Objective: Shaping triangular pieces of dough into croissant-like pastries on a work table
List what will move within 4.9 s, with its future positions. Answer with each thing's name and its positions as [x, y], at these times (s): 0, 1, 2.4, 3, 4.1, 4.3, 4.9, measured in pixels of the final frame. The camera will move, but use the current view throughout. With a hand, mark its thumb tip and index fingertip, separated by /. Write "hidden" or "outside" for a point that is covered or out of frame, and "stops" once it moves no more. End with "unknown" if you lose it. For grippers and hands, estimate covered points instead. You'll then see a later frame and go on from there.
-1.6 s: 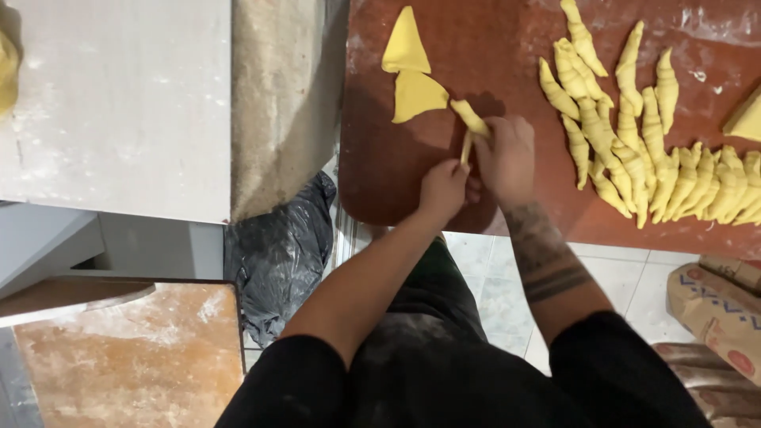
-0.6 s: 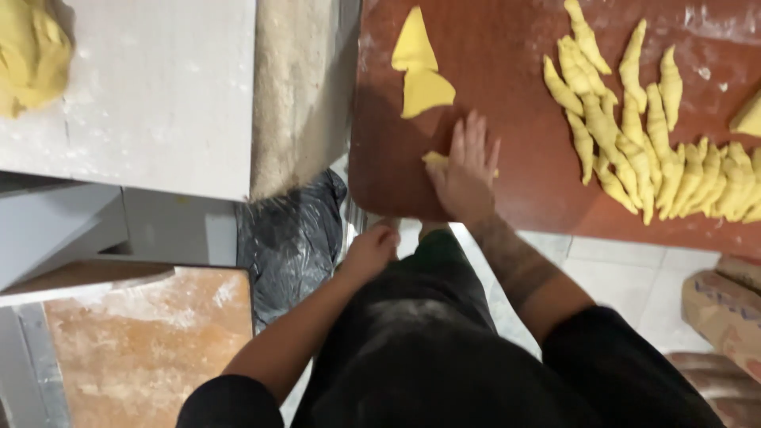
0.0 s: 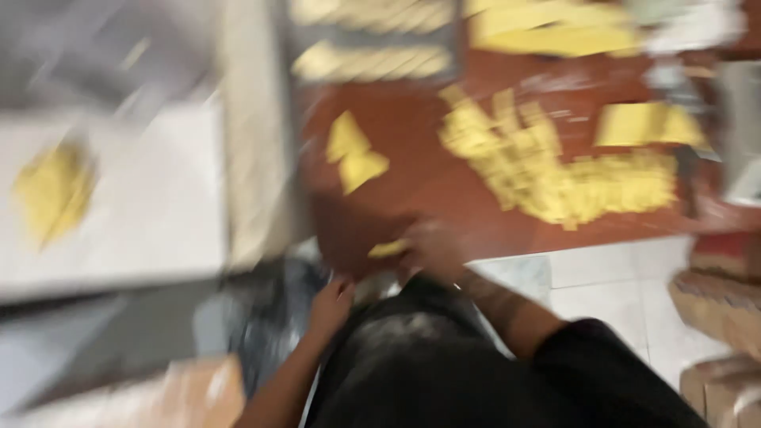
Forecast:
rolled yellow dough pastry: [398, 247] [498, 134] stops
yellow dough piece: [360, 170] [360, 170] [445, 185] [465, 162] [399, 180] [398, 175] [395, 201]
left hand: [353, 284]/[350, 281] [383, 193]/[375, 197] [444, 189]/[435, 188] [444, 194]/[440, 210] [391, 237]/[396, 244] [393, 233]/[396, 239] [382, 253]/[386, 257]
right hand: [402, 265]/[399, 245] [503, 141]/[512, 125] [457, 177]/[449, 165] [465, 126]/[469, 130] [382, 152]/[399, 147] [395, 132]/[406, 127] [364, 164]/[390, 130]

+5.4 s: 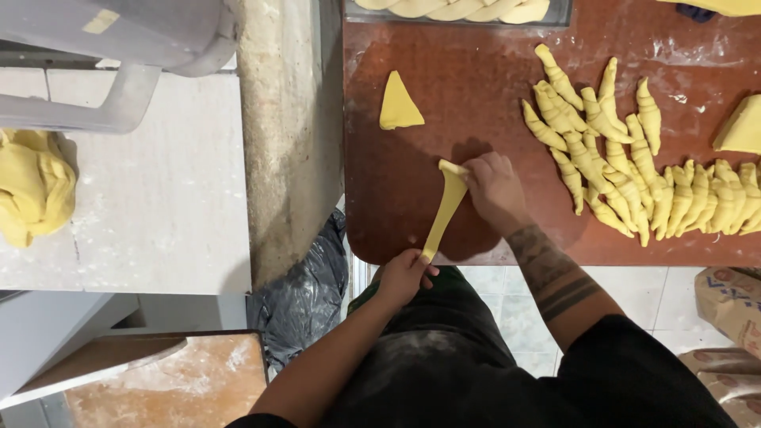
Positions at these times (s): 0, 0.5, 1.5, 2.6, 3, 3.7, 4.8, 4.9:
yellow dough piece: [452, 190] [460, 162] [453, 171] [446, 183] [462, 148] [455, 186] [448, 249] [439, 249]
left hand: [425, 256]/[427, 256] [431, 225]/[440, 236] [424, 242]/[433, 249] [422, 234]/[430, 241] [445, 202]/[451, 212] [438, 223]/[445, 234] [381, 277]/[382, 272] [390, 269]/[390, 264]
right hand: [462, 177]/[465, 164] [464, 85]/[496, 54] [464, 166]/[469, 160] [435, 192]/[465, 155] [464, 161]/[477, 146] [420, 168]/[448, 126] [438, 267]/[434, 250] [442, 263]/[443, 246]

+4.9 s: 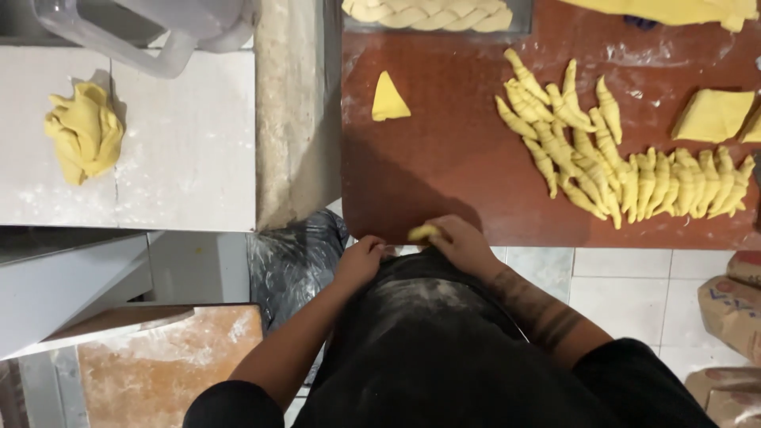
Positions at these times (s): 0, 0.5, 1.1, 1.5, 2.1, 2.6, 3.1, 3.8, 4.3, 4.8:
yellow dough piece: [428, 233] [493, 185] [599, 80] [592, 82] stops
yellow dough piece: [389, 100] [389, 100] [389, 100] [445, 113] [480, 152] [461, 206] [443, 201] [438, 131] [435, 138] [427, 156]
left hand: [380, 244]/[382, 242] [478, 165]/[481, 158] [381, 107]/[357, 101] [436, 120]/[431, 109] [464, 118]/[453, 108] [465, 208]/[455, 189] [418, 219]/[416, 230] [414, 197]/[421, 205] [422, 186]/[427, 195] [412, 205]/[414, 209]
right hand: [428, 239]/[429, 224] [537, 154]/[483, 155] [595, 94]/[631, 62] [519, 124]/[514, 108] [483, 170]/[477, 144] [454, 186]/[458, 192] [463, 156]/[466, 163] [430, 86]/[455, 94] [423, 80]/[451, 56] [424, 130]/[449, 100]

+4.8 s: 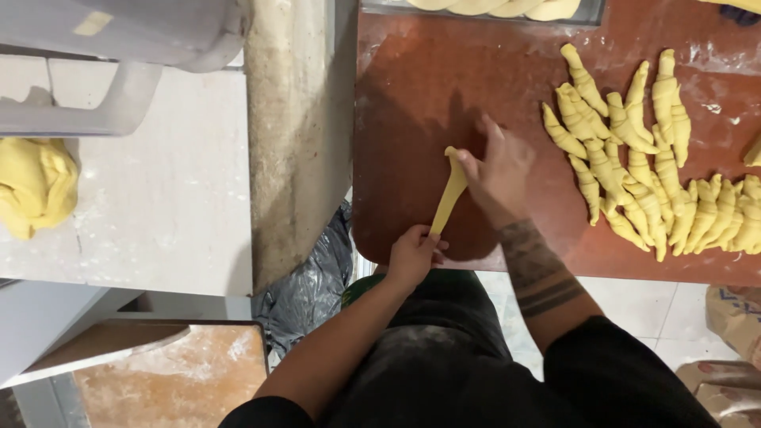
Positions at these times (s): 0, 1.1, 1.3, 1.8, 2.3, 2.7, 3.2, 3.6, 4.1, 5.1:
yellow dough piece: [455, 178] [456, 175] [455, 172] [470, 139] [463, 164] [455, 186] [450, 223] [448, 227] [464, 172] [442, 170]
left hand: [434, 232]/[435, 231] [432, 239]/[432, 239] [429, 241]/[432, 242] [439, 219]/[441, 220] [427, 219]/[434, 225] [434, 230]/[430, 230] [425, 235]/[430, 236] [417, 221]/[420, 220] [432, 208]/[438, 210] [433, 195]/[441, 208]
right hand: [455, 151]/[489, 114] [433, 119]/[482, 79] [413, 170]/[458, 132] [479, 145]/[487, 134] [439, 130]/[473, 88] [419, 154]/[465, 115] [435, 235]/[445, 193] [457, 233]/[453, 214] [465, 179]/[466, 161] [409, 150]/[426, 108]

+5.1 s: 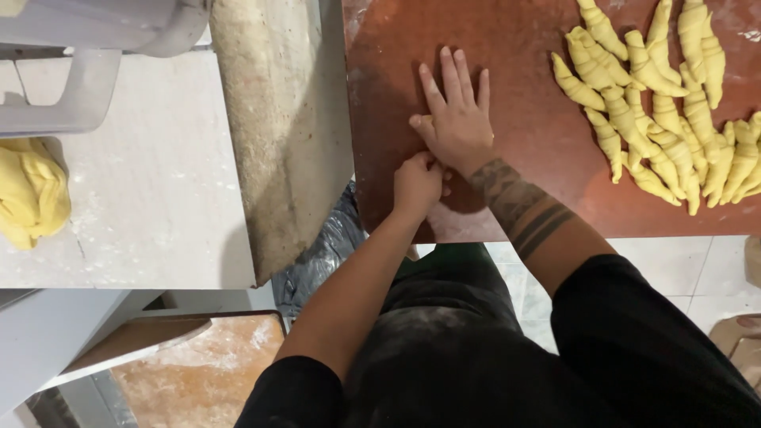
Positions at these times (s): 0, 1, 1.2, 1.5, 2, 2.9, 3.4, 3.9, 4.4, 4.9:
yellow dough piece: [446, 133] [441, 175] [444, 180] [438, 197] [562, 179] outside stops
yellow dough triangle: hidden hidden hidden outside outside outside outside [520, 141] [475, 137] [484, 154]
yellow dough triangle: hidden hidden hidden hidden hidden outside outside [505, 142] [472, 135] [486, 153]
yellow dough triangle: hidden hidden hidden hidden hidden outside outside [505, 142] [472, 135] [489, 152]
stack of yellow dough triangles: hidden hidden hidden outside outside outside outside [636, 45] [538, 64] [538, 64]
left hand: [438, 161]/[448, 175] [387, 229]/[390, 222] [392, 204]/[395, 197] [437, 214]/[436, 182] [557, 176]/[555, 170] [600, 154]/[574, 144] [685, 123]/[661, 107] [528, 142]/[506, 132] [477, 141]/[467, 126] [489, 188]/[474, 142]
right hand: [408, 115]/[422, 66] [419, 210]/[424, 155] [445, 202]/[447, 157] [430, 205]/[445, 187] [570, 202]/[569, 179] outside outside [622, 69]/[645, 42] [480, 151]/[486, 143] [490, 172]/[495, 165]

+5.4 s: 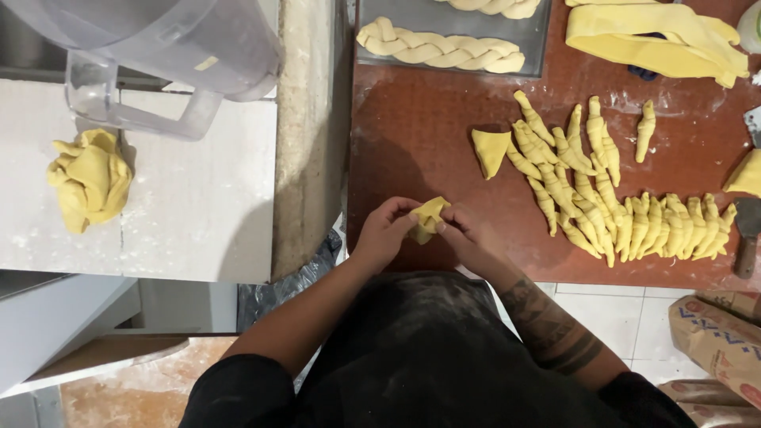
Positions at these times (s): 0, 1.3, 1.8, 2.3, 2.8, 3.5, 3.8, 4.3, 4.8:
yellow dough triangle: [429, 215] [428, 139] stops
yellow dough triangle: [428, 221] [434, 190] [443, 198] [446, 206] [448, 211] [389, 165] [379, 160] [395, 164] [395, 164]
yellow dough triangle: [430, 221] [439, 191] [448, 198] [452, 205] [455, 210] [469, 210] [456, 209] [456, 209] hidden
stack of yellow dough triangles: [490, 150] [490, 150] [490, 150] [490, 150] [490, 150] [490, 150] [490, 147] [467, 182] [480, 215]
left hand: [417, 214]/[421, 206] [423, 206]/[426, 198] [430, 209]/[432, 208] [431, 207]/[433, 210] [433, 206]/[435, 203] [365, 149]/[367, 149] [386, 182]/[370, 166] [449, 193]/[443, 179] [473, 233]/[470, 208]
right hand: [432, 224]/[437, 219] [429, 231]/[440, 225] [432, 226]/[442, 224] [440, 233]/[450, 236] [446, 231]/[460, 233] [500, 206]/[503, 198] [483, 178]/[500, 174] [485, 184]/[474, 179] [484, 229]/[477, 228]

